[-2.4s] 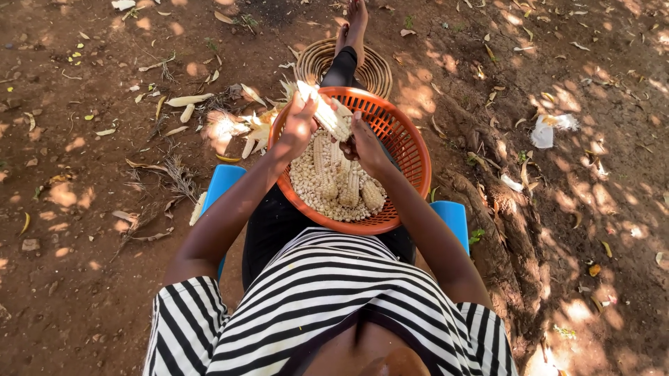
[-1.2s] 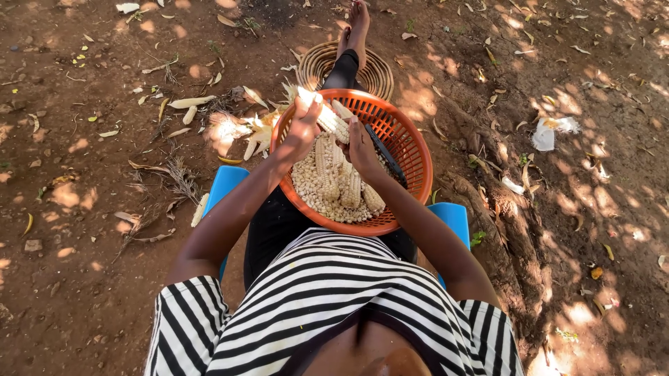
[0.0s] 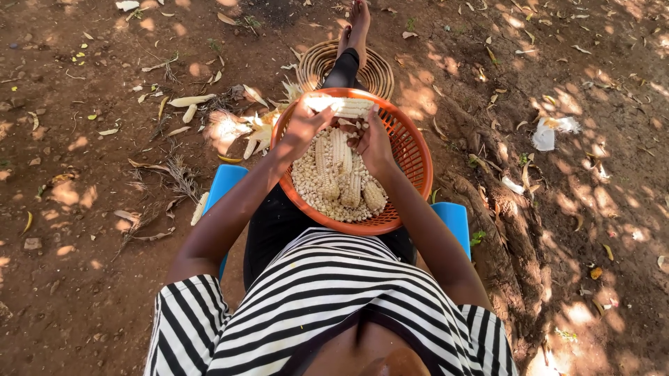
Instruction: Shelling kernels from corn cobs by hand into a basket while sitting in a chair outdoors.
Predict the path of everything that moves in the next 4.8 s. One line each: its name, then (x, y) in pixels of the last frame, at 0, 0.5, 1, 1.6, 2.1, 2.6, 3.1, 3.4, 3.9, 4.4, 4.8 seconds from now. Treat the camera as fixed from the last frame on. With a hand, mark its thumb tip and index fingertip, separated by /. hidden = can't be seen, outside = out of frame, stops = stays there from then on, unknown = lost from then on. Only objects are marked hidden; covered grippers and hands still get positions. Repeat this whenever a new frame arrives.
white corn cob with kernels: (340, 108) (355, 111) (345, 120) (347, 123) (341, 117) (340, 118) (336, 114) (338, 117) (335, 112) (341, 116) (334, 109)
left hand: (335, 107)/(324, 95) (352, 132)/(335, 126) (355, 138)/(347, 98) (357, 138)/(350, 102) (349, 131)/(341, 86) (350, 128)/(343, 98) (341, 120)/(330, 91) (346, 128)/(337, 99) (337, 116)/(322, 88) (344, 122)/(334, 93) (333, 112)/(319, 84)
right hand: (374, 110)/(357, 110) (360, 112)/(363, 102) (356, 119)/(352, 107) (363, 110)/(347, 111) (358, 117)/(337, 111) (358, 108)/(341, 130) (353, 114)/(344, 108) (355, 112)/(348, 110) (357, 112)/(345, 110) (362, 110)/(349, 119) (360, 113)/(351, 113)

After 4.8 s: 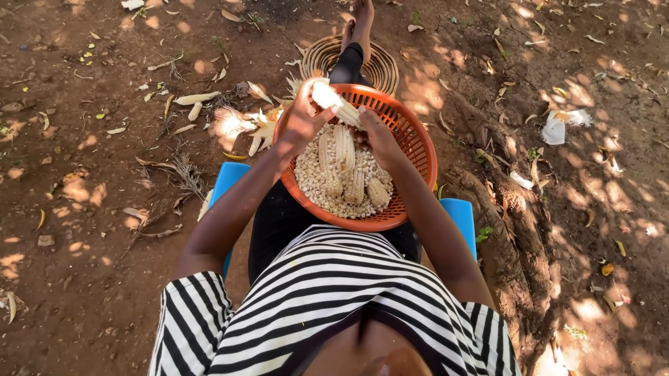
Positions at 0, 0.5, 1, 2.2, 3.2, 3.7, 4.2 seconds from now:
white corn cob with kernels: (338, 106) (340, 105) (340, 108) (347, 118) (351, 120) (345, 117) (341, 113)
left hand: (336, 109)/(322, 81) (339, 109)/(326, 81) (338, 110)/(326, 79) (355, 123)/(352, 97) (356, 130)/(357, 104) (352, 123)/(353, 98) (345, 117)/(343, 99)
right hand: (364, 109)/(355, 109) (373, 107)/(353, 114) (368, 107)/(356, 113) (365, 107)/(354, 95) stops

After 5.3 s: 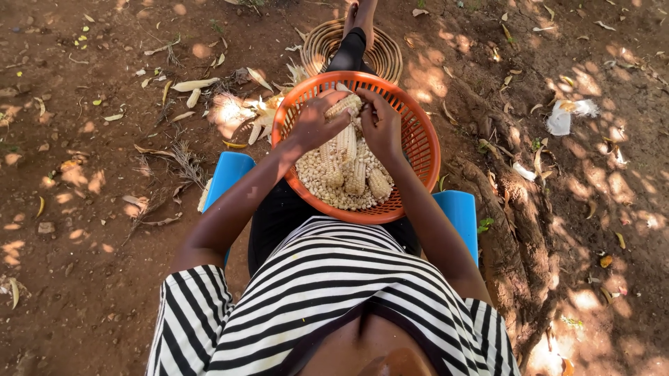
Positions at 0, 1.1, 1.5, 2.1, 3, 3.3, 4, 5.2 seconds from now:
white corn cob with kernels: (344, 107) (348, 99) (356, 110) (359, 115) (351, 112) stops
left hand: (347, 113)/(347, 96) (348, 95)/(352, 76) (361, 110)/(361, 78) (365, 117)/(361, 90) (362, 111)/(361, 88) (365, 116)/(364, 93) (354, 101)/(351, 83) (349, 101)/(350, 80)
right hand: (367, 102)/(358, 86) (365, 95)/(361, 86) (367, 101)/(367, 86) (373, 97)/(361, 98) (364, 103)/(352, 93) (368, 97)/(357, 104) (359, 97)/(344, 101) (365, 98)/(346, 108)

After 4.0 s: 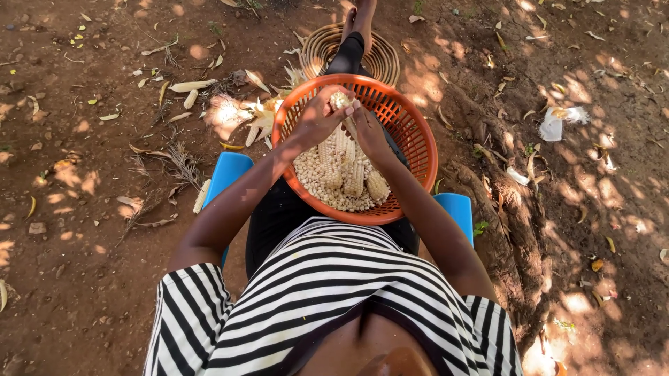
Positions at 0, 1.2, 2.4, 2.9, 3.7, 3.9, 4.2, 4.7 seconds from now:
white corn cob with kernels: (345, 112) (347, 114) (340, 106) (335, 101) (335, 97) (339, 102) (349, 107) (343, 120)
left hand: (352, 106)/(350, 89) (348, 106)/(349, 86) (329, 91)/(329, 75) (324, 86)/(325, 69) (322, 85)/(323, 69) (328, 91)/(330, 73) (334, 91)/(341, 87) (339, 96)/(355, 125)
right hand: (357, 103)/(343, 106) (364, 104)/(344, 113) (360, 106)/(348, 110) (361, 105)/(351, 107) (363, 105)/(351, 104) (360, 106)/(345, 106) (339, 121)/(338, 115) (333, 136)/(327, 130)

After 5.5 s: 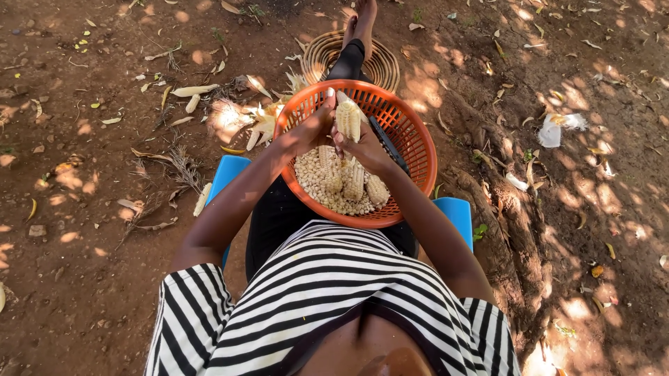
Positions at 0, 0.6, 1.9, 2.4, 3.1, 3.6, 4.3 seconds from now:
left hand: (335, 89)/(342, 130) (335, 85)/(355, 121) (336, 88)/(356, 113) (340, 87)/(355, 110) (333, 88)/(344, 124) (324, 84)/(345, 107) (330, 89)/(346, 116)
right hand: (335, 134)/(331, 132) (335, 135)/(332, 133) (334, 140)/(330, 137) (333, 140)/(329, 138) (337, 132)/(333, 133) (335, 122)/(333, 112) (335, 128)/(336, 110)

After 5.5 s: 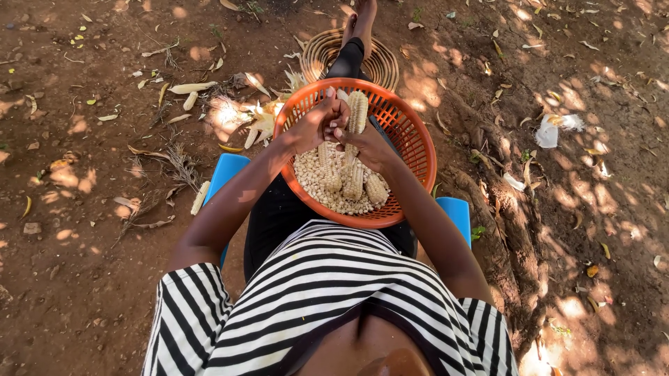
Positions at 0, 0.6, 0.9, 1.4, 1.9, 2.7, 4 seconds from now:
left hand: (331, 89)/(346, 119) (330, 89)/(345, 119) (332, 90)/(347, 117) (336, 93)/(341, 134) (331, 91)/(345, 104) (358, 117)/(360, 95) (357, 121)/(356, 105)
right hand: (334, 129)/(334, 116) (333, 130)/(335, 111) (336, 129)/(338, 112) (344, 121)/(340, 121) (362, 113)/(347, 108) (366, 108)/(354, 103) (361, 107)/(348, 120)

